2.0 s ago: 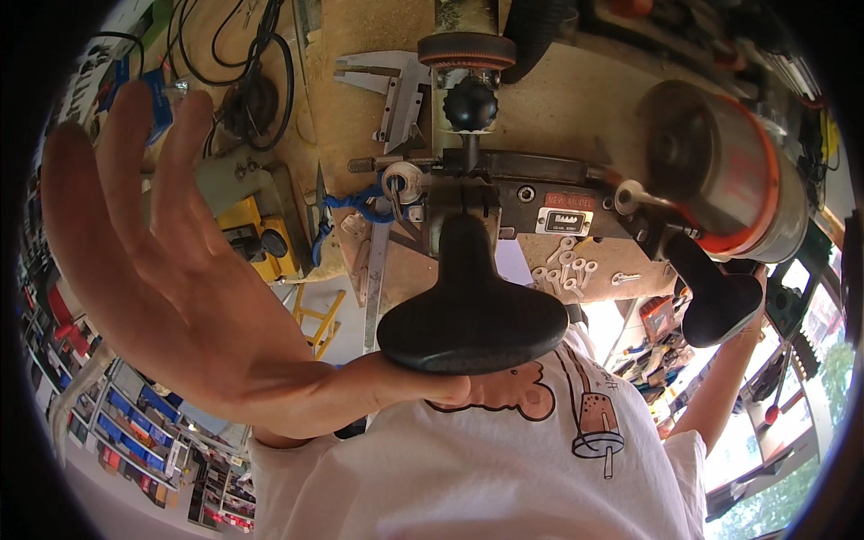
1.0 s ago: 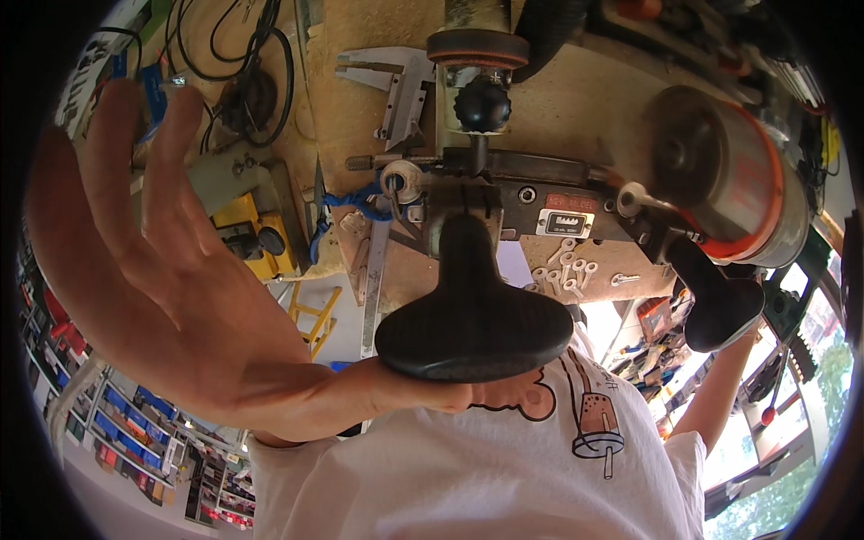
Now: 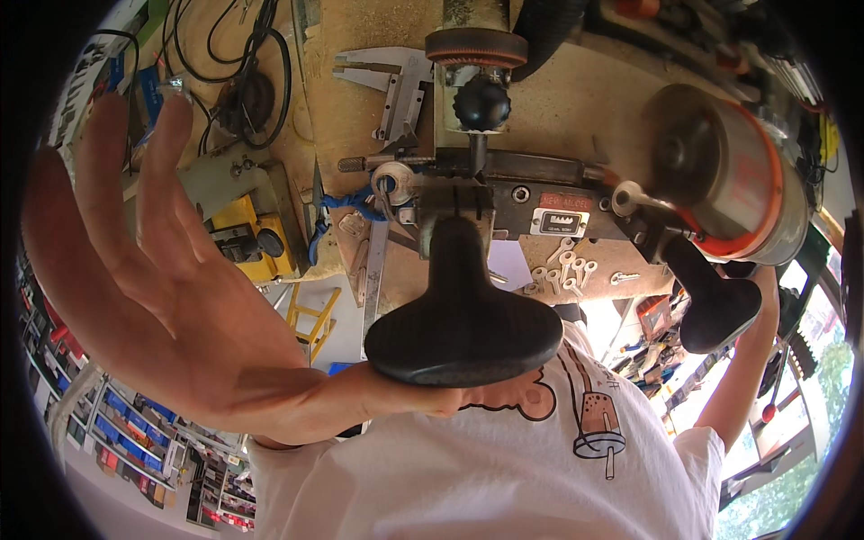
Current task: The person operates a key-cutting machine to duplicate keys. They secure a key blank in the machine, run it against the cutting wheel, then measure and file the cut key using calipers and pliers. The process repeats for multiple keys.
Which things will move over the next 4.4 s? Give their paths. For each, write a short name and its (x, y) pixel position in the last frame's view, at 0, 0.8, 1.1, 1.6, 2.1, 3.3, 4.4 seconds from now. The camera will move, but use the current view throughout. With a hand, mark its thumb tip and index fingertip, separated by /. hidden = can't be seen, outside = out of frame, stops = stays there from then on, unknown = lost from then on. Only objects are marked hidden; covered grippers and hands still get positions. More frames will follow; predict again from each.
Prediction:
key-cutting machine carriage with clamps: (543, 209) (529, 206) (520, 204) (514, 205) (504, 211) (552, 199) (553, 202)
right hand: (761, 240)/(742, 227) (755, 245)/(735, 232) (752, 240)/(735, 232) (749, 228)/(735, 224) (747, 223)/(736, 219) (745, 271)/(739, 237) (755, 254)/(737, 230)

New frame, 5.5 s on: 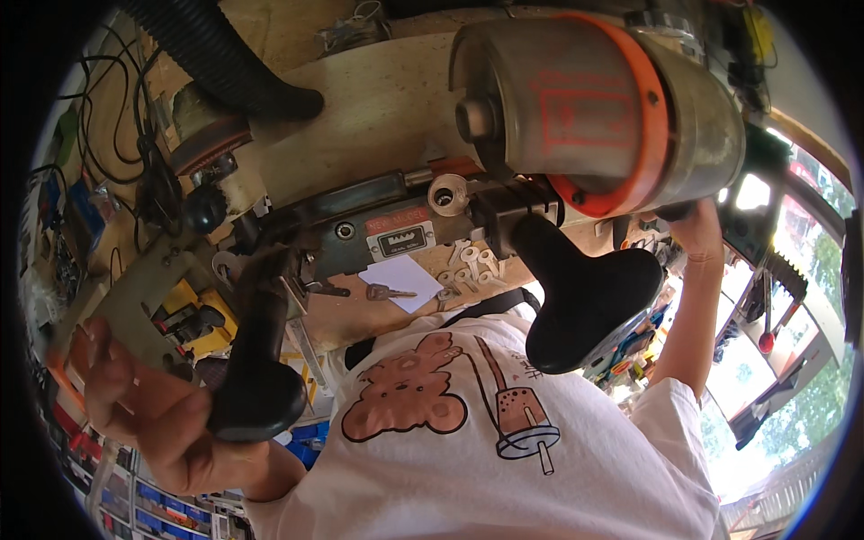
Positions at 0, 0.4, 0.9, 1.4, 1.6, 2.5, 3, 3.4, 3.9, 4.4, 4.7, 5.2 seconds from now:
silver round-headed key: (454, 194) (454, 194) (454, 194) (454, 194) (454, 194) (454, 194) (454, 194) (439, 232) (424, 273) (402, 272) (458, 286) (508, 297)
key-cutting machine carriage with clamps: (383, 229) (377, 232) (373, 235) (366, 239) (363, 240) (353, 236) (361, 246) (392, 237) stops
black clamp wing knob: (591, 301) (591, 301) (591, 301) (591, 301) (591, 301) (591, 301) (591, 301) (591, 301) (513, 378) (494, 370) stops
left hand: (221, 367)/(204, 400) (226, 375)/(196, 397) (228, 391)/(193, 400) (223, 401)/(185, 393) (226, 397)/(184, 391) (198, 396)/(167, 377) (289, 400)/(261, 426) (332, 418)/(311, 415) (409, 280)/(407, 278) (393, 280)/(383, 276) (260, 371)/(244, 363) (511, 318)/(509, 300)
right hand: (698, 173)/(665, 163) (704, 193)/(673, 163) (701, 165)/(677, 160) (703, 194)/(681, 169) (693, 178)/(676, 162) (714, 181)/(700, 175) (435, 236)/(453, 222) (506, 346)/(497, 286) (435, 371)/(451, 357) (515, 362)/(525, 337) (535, 351)/(546, 336) (497, 379)/(503, 363)

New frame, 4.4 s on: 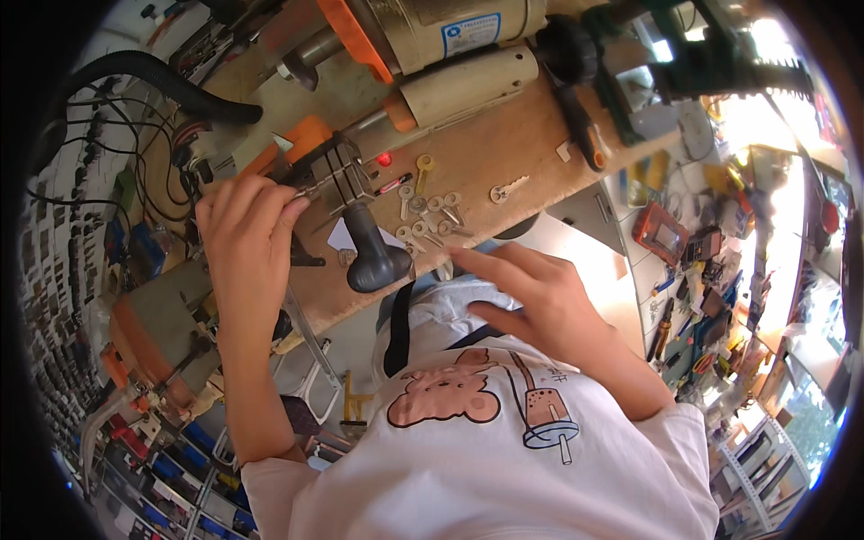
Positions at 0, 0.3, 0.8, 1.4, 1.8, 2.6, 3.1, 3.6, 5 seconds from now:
silver round-headed key: (302, 194) (372, 205) (470, 225) (481, 177) (561, 337) (587, 353) (485, 426) (483, 440) (487, 436)
orange and black pliers: (660, 328) (660, 328) (660, 328) (660, 328) (663, 316) (618, 382) (494, 439) (489, 450) (495, 446)
left hand: (298, 202)/(287, 197) (193, 249)/(188, 247) (477, 262)/(470, 243) (508, 215)/(500, 206) (574, 350)/(578, 342) (592, 378)/(596, 369) (479, 457)/(472, 455) (477, 468)/(471, 466) (493, 465)/(487, 451)
right hand: (479, 305)/(458, 255) (533, 310)/(537, 284) (492, 349)/(491, 325) (619, 333)/(624, 318) (652, 330)/(669, 322) (597, 412)/(595, 375) (474, 469)/(472, 432) (469, 477)/(472, 444) (483, 472)/(481, 450)

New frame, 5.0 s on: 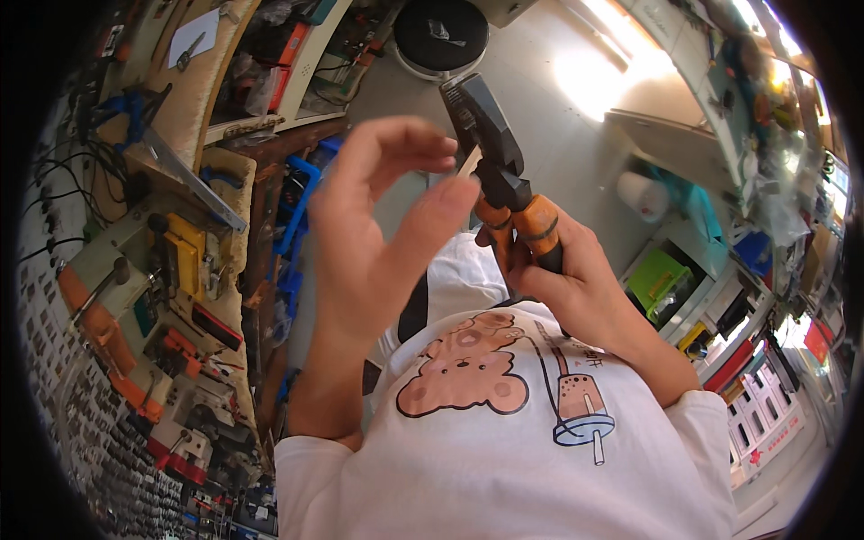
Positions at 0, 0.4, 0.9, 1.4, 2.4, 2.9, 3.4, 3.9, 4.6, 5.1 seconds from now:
silver round-headed key: (468, 165) (435, 189) (405, 172) (396, 215) (381, 123) (386, 137) (395, 143) (419, 144) (633, 58) (613, 7)
orange and black pliers: (509, 196) (483, 189) (431, 197) (408, 212) (429, 168) (439, 177) (445, 183) (457, 176) (649, 201) (656, 187)
left hand: (472, 169)/(446, 152) (437, 120)/(440, 136) (404, 170)/(412, 213) (394, 189)/(402, 217) (369, 138)/(378, 126) (382, 151)/(392, 142) (389, 158)/(399, 147) (408, 150)/(420, 148) (627, 53)/(624, 53) (617, 4)/outside
right hand: (521, 273)/(491, 222) (519, 281)/(488, 235) (488, 276)/(448, 227) (447, 253)/(438, 241) (492, 260)/(459, 204) (500, 263)/(466, 201) (503, 269)/(468, 198) (497, 266)/(466, 218) (613, 219)/(600, 218) (627, 206)/(613, 204)

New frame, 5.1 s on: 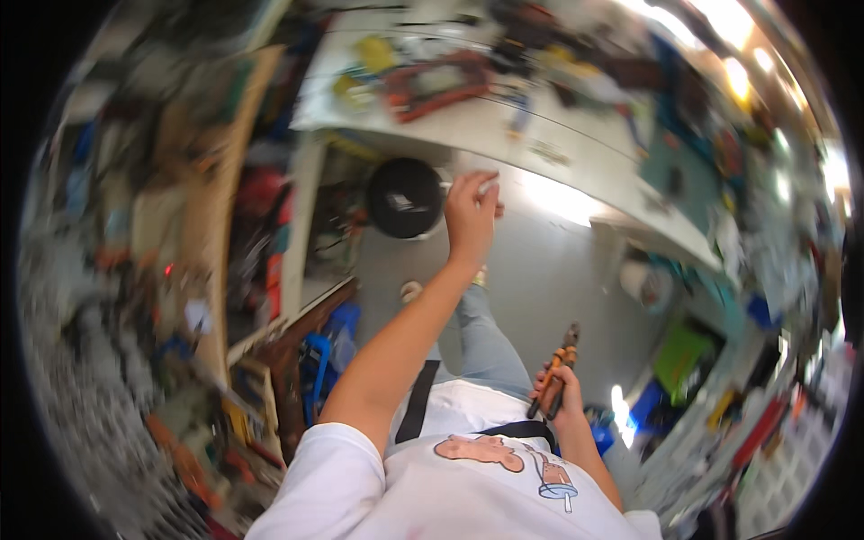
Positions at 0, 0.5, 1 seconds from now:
silver round-headed key: (486, 189) (371, 195) (248, 214)
orange and black pliers: (562, 362) (488, 311) (433, 329)
left hand: (489, 182)/(490, 171) (215, 227)/(206, 229) (248, 236)/(244, 232)
right hand: (554, 368)/(546, 364) (486, 319)/(480, 316) (415, 358)/(419, 338)

